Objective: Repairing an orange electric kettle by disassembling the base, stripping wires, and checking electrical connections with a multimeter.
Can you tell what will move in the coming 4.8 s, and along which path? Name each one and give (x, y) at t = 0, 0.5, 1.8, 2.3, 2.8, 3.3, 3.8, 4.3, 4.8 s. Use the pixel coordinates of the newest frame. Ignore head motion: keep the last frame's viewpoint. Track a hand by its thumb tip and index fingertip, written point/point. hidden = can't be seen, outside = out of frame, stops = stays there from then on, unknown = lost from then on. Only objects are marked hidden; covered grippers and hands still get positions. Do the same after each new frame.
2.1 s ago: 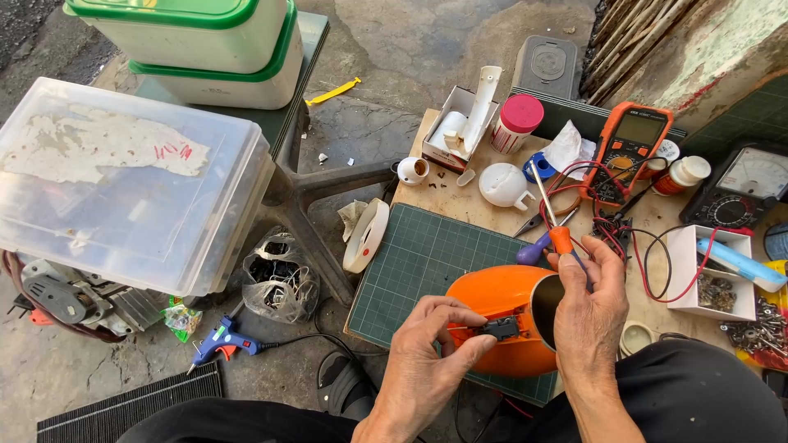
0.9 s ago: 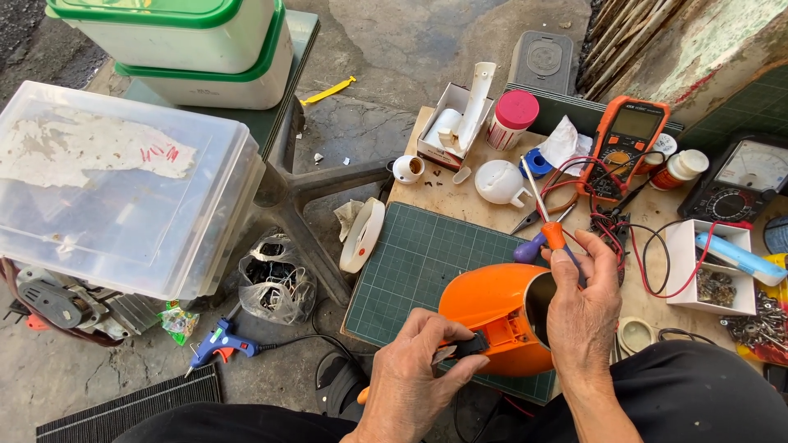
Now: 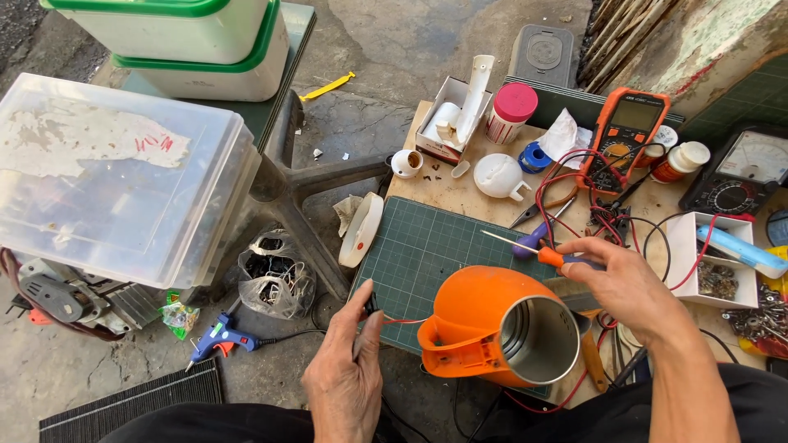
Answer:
black kettle switch with wires: (368, 305) (355, 300) (363, 304) (376, 287) (377, 258) (373, 248) (387, 251) (392, 236) (396, 237)
orange and blue screwdriver: (542, 253) (489, 241) (491, 256) stops
orange-handled knife: (372, 409) (372, 409) (372, 409) (372, 409) (392, 355) (460, 302) (535, 244) stops
wooden-handled paintbrush: (586, 330) (586, 330) (586, 330) (586, 330) (586, 330) (586, 330) (586, 330) (581, 316) (571, 306)
left hand: (379, 321)/(365, 283) (336, 311)/(336, 283) (358, 307)/(359, 288) (380, 298)/(371, 280) (375, 257)/(374, 253) (372, 255)/(363, 247) (396, 262)/(379, 249) (405, 248)/(381, 234) (405, 249)/(387, 236)
right hand: (563, 268)/(554, 258) (484, 260)/(479, 260) (381, 311)/(389, 323) (393, 300)/(399, 308) (382, 393)/(407, 353) unknown

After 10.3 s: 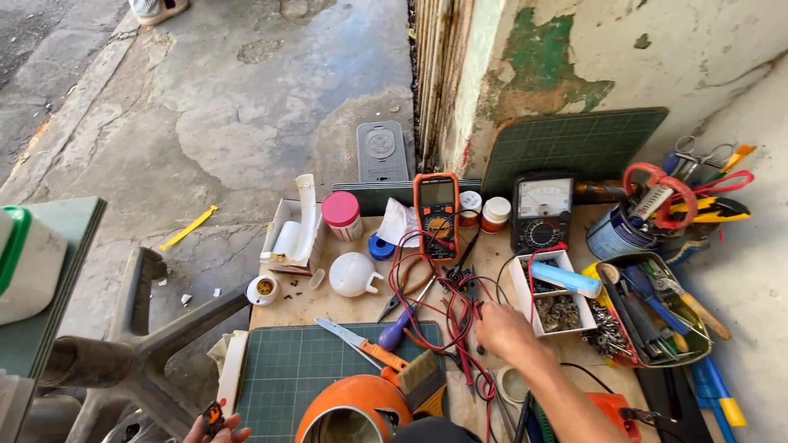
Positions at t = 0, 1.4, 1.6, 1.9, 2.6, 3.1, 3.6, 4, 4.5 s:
black kettle switch with wires: hidden (201, 438) outside outside outside outside outside outside outside
right hand: (486, 327)/(487, 331) outside unknown

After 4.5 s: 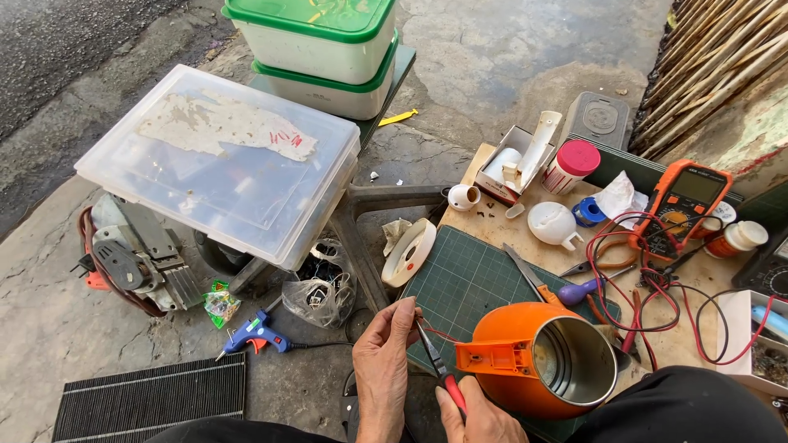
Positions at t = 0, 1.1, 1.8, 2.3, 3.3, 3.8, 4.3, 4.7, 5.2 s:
black kettle switch with wires: (415, 315) (413, 320) (418, 318) (417, 319) (441, 288) (463, 265) (400, 340) (353, 329) (353, 329)
red and black needle-nose pliers: (445, 374) (446, 382) (449, 380) (450, 379) (453, 365) (512, 323) (577, 277) (635, 236) (648, 256)
left hand: (407, 303)/(417, 301) (402, 304)/(418, 302) (406, 304)/(420, 301) (407, 306)/(421, 301) (439, 255)/(457, 282) (476, 235)/(484, 260) (393, 264)/(433, 284) (461, 279)/(456, 263) (473, 255)/(469, 253)
right hand: (437, 393)/(454, 397) (451, 386)/(440, 410) (451, 384)/(443, 418) (452, 384)/(445, 414) (466, 360)/(453, 397) unknown

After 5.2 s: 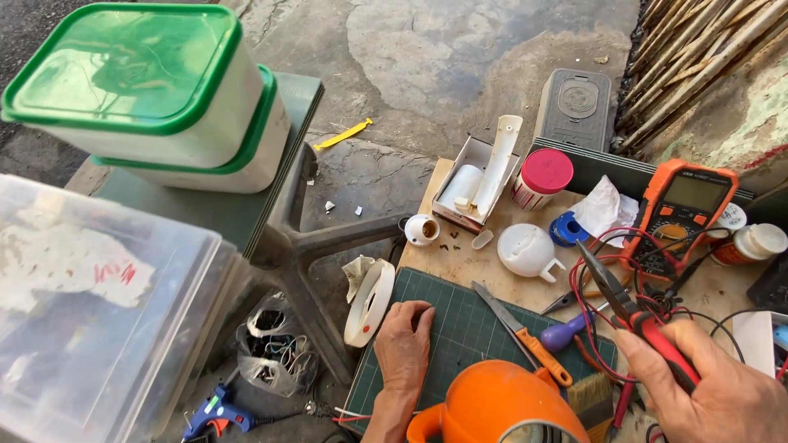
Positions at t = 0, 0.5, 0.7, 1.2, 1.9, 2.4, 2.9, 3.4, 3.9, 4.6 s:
orange electric kettle: (505, 409) (505, 409) (505, 409) (505, 409) (505, 409) (505, 409) (505, 409) (505, 409) (525, 426) (572, 392)
red and black needle-nose pliers: (634, 317) (631, 324) (620, 329) (612, 329) (601, 330) (581, 342) (550, 337) (516, 318) (521, 332) (521, 332)
left hand: (433, 310)/(430, 308) (445, 260)/(451, 252) (455, 261)/(456, 249) (460, 267)/(461, 257) (461, 266)/(456, 260) (458, 265)/(452, 257) (370, 287)/(366, 265) (401, 431)/(413, 425) (420, 431)/(435, 410) outside/(413, 438)
right hand: (626, 337)/(653, 355) (623, 337)/(649, 358) (615, 338)/(646, 357) (608, 338)/(640, 363) (600, 341)/(630, 359) (586, 359)/(621, 369) (552, 357)/(580, 367) (527, 333)/(551, 346) (593, 442)/(573, 389) outside/(635, 389)

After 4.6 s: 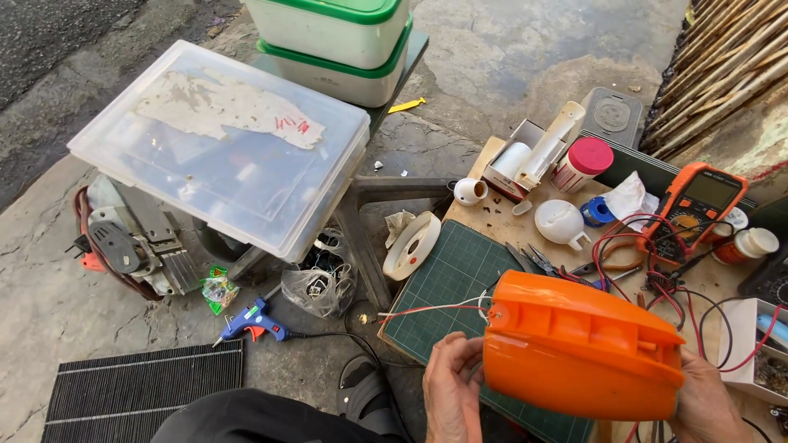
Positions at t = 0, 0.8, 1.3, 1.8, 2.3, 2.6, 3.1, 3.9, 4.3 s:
orange electric kettle: (579, 347) (538, 343) (549, 350) (542, 348) (539, 347) (539, 350) (537, 349) (540, 350) (536, 339)
black kettle switch with wires: (359, 317) (305, 285) (344, 294) (348, 269) (381, 243) (372, 257) (416, 263) (377, 263) (463, 265)
left hand: (460, 340)/(462, 334) (435, 316)/(449, 309) (449, 322)/(464, 315) (454, 319)/(469, 309) (420, 292)/(423, 275) (393, 284)/(386, 273) (425, 287)/(434, 279) (381, 284)/(439, 251) (471, 297)/(487, 264)
right hand: (648, 367)/(645, 329) (616, 416)/(615, 388) (663, 322)/(626, 316) (625, 327)/(617, 325) (625, 326)/(615, 326) (625, 328)/(614, 327) (622, 323)/(614, 326) (622, 328)/(616, 332) (605, 288)/(593, 298)

